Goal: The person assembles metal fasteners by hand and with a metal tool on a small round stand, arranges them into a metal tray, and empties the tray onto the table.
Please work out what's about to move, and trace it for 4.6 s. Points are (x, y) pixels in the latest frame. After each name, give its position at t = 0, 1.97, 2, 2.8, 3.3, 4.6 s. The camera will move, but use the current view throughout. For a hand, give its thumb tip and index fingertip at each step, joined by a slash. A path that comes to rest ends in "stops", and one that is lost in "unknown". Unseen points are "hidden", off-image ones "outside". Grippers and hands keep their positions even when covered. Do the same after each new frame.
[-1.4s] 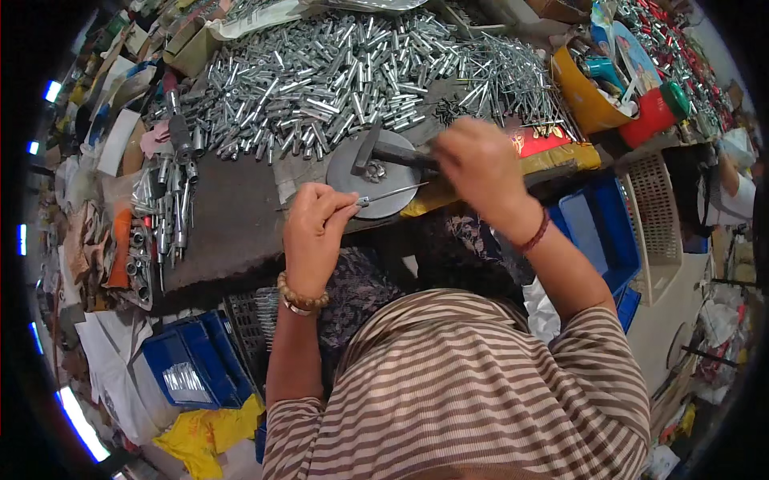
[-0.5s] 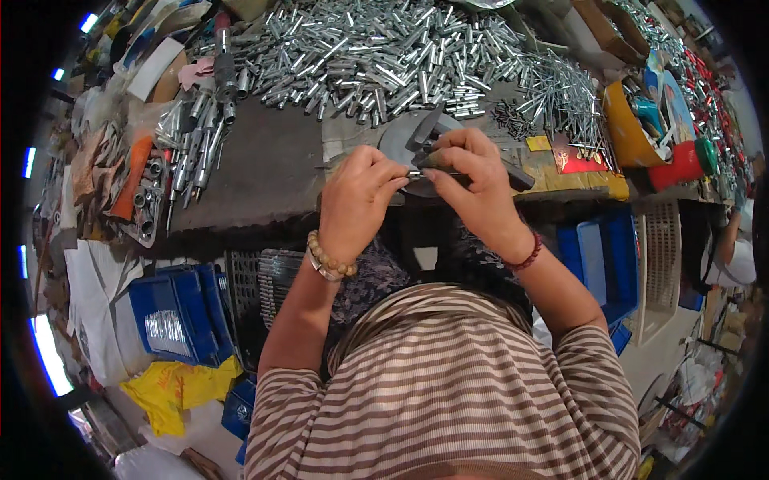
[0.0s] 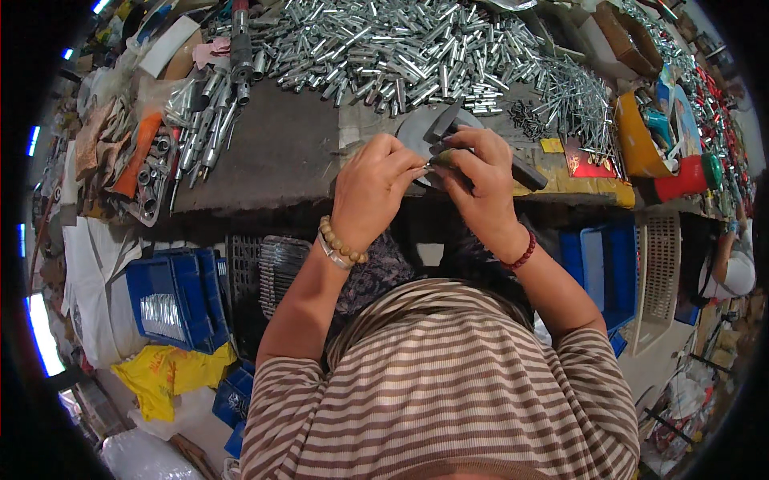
silver fastener with sleeve and thin rod: (428, 166) (428, 195) (427, 196) (282, 309) (279, 307) hidden
left hand: (414, 170)/(414, 163) (422, 200)/(397, 168) (427, 199)/(401, 167) (284, 305)/(272, 306) (280, 301)/(273, 302) (333, 120)/(335, 108)
right hand: (441, 173)/(444, 159) (437, 243)/(436, 234) (438, 242)/(437, 233) (419, 252)/(409, 239) (421, 253)/(413, 244) (547, 166)/(550, 156)

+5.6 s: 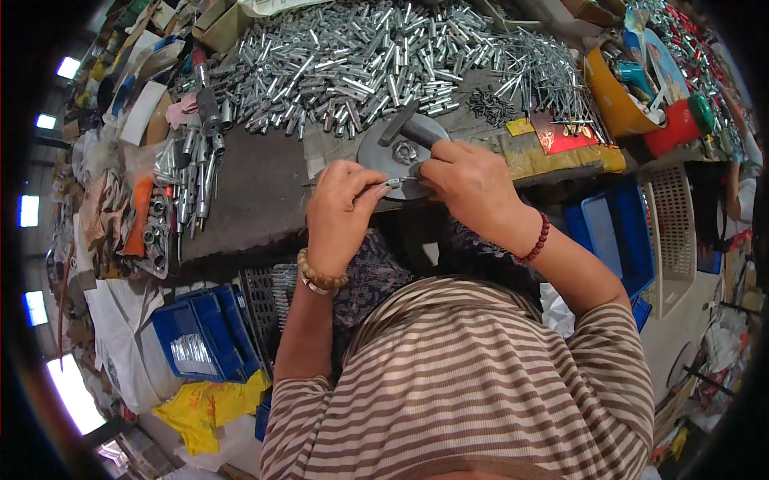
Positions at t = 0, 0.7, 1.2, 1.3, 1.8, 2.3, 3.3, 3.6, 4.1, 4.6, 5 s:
dark metal hammer: (423, 136) (423, 136) (423, 136) (423, 136) (423, 136) (423, 136) (428, 134) (431, 181) (423, 146) stops
silver fastener with sleeve and thin rod: (395, 182) (390, 185) (394, 185) (397, 183) (394, 183) (394, 185) (396, 180) (397, 183) (396, 185) (403, 206) (359, 223)
left hand: (379, 189)/(379, 179) (376, 193)/(376, 182) (380, 190)/(379, 183) (381, 189)/(381, 180) (381, 190)/(381, 180) (378, 195)/(382, 189) (380, 188)/(377, 180) (383, 191)/(380, 183) (381, 194)/(380, 185) (384, 207)/(359, 176) (355, 226)/(327, 205)
right hand: (437, 182)/(434, 178) (426, 187)/(420, 182) (480, 120)/(482, 112) (482, 118)/(483, 110) (411, 180)/(413, 168) (414, 190)/(407, 181) (463, 163)/(450, 134) (472, 205)/(440, 183) (449, 185)/(445, 172) (423, 249)/(424, 234) (427, 238)/(420, 209)

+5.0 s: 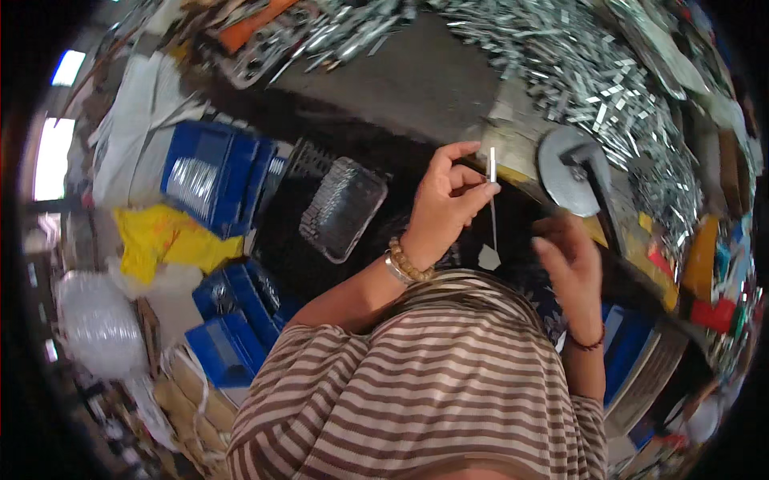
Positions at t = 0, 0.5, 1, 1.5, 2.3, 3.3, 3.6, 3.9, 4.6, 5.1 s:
silver fastener with sleeve and thin rod: (493, 187) (342, 194) (348, 188) hidden hidden hidden hidden hidden hidden hidden
silver fastener with sleeve and thin rod: hidden hidden hidden hidden (527, 87) (550, 177) (548, 179) stops
left hand: (492, 188)/(471, 149) (344, 188)/(331, 182) (348, 181)/(336, 174) (308, 116)/(315, 115) (528, 88)/(532, 66) (534, 176)/(539, 165) (532, 176)/(535, 167) (529, 177)/(535, 168) (528, 181)/(534, 172) (532, 181)/(537, 175)
right hand: (537, 245)/(546, 217) (578, 212)/(572, 197) (579, 216)/(572, 204) (567, 218)/(562, 209) (648, 210)/(651, 204) (578, 207)/(582, 202) (571, 200)/(578, 199) (568, 199)/(574, 195) (631, 205)/(636, 197) (623, 196)/(631, 188)

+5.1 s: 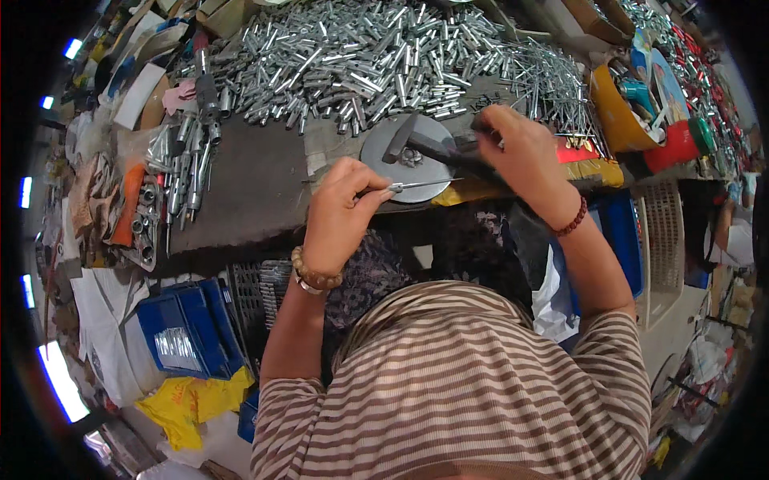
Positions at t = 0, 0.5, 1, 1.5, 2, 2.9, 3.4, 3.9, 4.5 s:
dark metal hammer: (430, 149) (430, 149) (430, 149) (441, 146) (439, 164) (442, 145) stops
silver fastener with sleeve and thin rod: (398, 187) (398, 185) (391, 181) (400, 184) (398, 182) (399, 186) (403, 207) (314, 265) (268, 291)
left hand: (383, 195)/(383, 186) (383, 194)/(382, 185) (377, 190)/(377, 185) (385, 192)/(384, 182) (382, 190)/(381, 183) (384, 194)/(382, 184) (388, 210)/(363, 174) (311, 263)/(287, 251) (259, 284)/(260, 286)
right hand: (482, 135)/(483, 123) (409, 180)/(398, 145) (403, 185)/(390, 167) (470, 165)/(457, 135) (465, 191)/(452, 175) (451, 188)/(451, 179) (421, 253)/(424, 240) (444, 192)/(438, 167) (443, 186)/(434, 171)

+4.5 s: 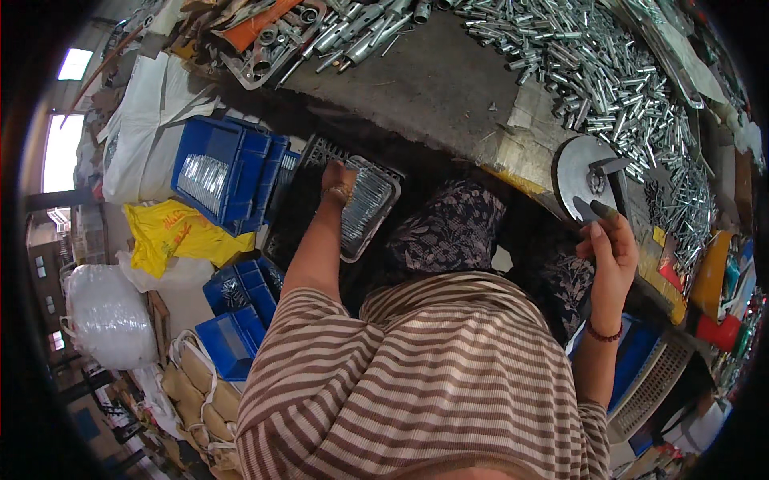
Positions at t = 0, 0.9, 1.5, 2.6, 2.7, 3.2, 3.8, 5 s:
silver fastener with sleeve and thin rod: hidden hidden (557, 105) (558, 185) (565, 189) (566, 196) stops
left hand: (351, 170)/(349, 173) (457, 92)/(455, 82) (564, 114)/(555, 101) (543, 182)/(549, 175) (552, 184)/(555, 176) (550, 191)/(556, 183) (554, 193)/(557, 186) (555, 194)/(561, 188)
right hand: (594, 226)/(594, 209) (585, 227)/(582, 213) (595, 246)/(596, 232) (587, 213)/(592, 200) (591, 225)/(594, 211) (590, 227)/(594, 224) (582, 217)/(585, 213) (642, 209)/(650, 208)

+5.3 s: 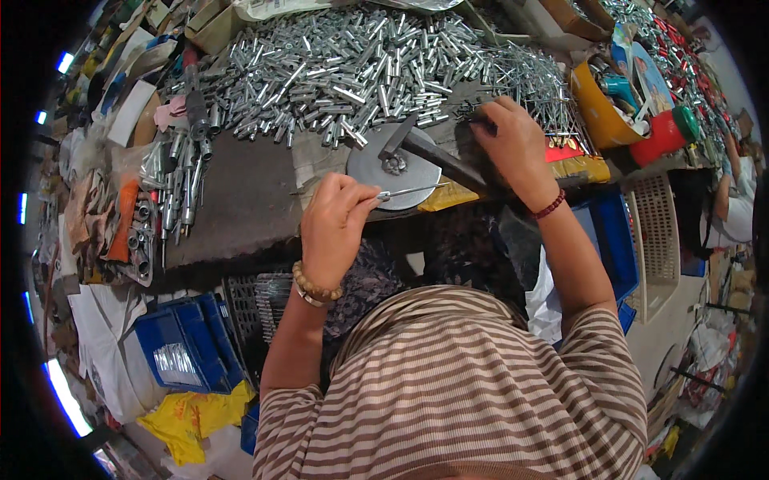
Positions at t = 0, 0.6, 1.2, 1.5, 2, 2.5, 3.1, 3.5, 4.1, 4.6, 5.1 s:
dark metal hammer: (433, 154) (433, 154) (433, 154) (433, 154) (427, 147) (420, 186) (419, 196) (451, 164) (423, 151) stops
silver fastener with sleeve and thin rod: (386, 196) (385, 195) (385, 194) (384, 194) (388, 192) (386, 194) (385, 193) (387, 191) (388, 194) (387, 216) (327, 247)
left hand: (372, 201)/(373, 193) (371, 200)/(372, 193) (370, 200)/(372, 190) (373, 202)/(374, 193) (375, 201)/(374, 193) (367, 199)/(372, 188) (365, 199)/(369, 190) (368, 200)/(370, 191) (373, 202)/(373, 190) (371, 216)/(342, 185) (331, 253)/(305, 239)
right hand: (476, 129)/(482, 119) (471, 131)/(473, 123) (401, 192)/(403, 180) (401, 195)/(400, 181) (452, 165)/(447, 144) (450, 203)/(427, 191) (451, 215)/(432, 201) (466, 198)/(453, 181) (442, 202)/(436, 191) (412, 257)/(413, 247) (422, 212)/(414, 192)

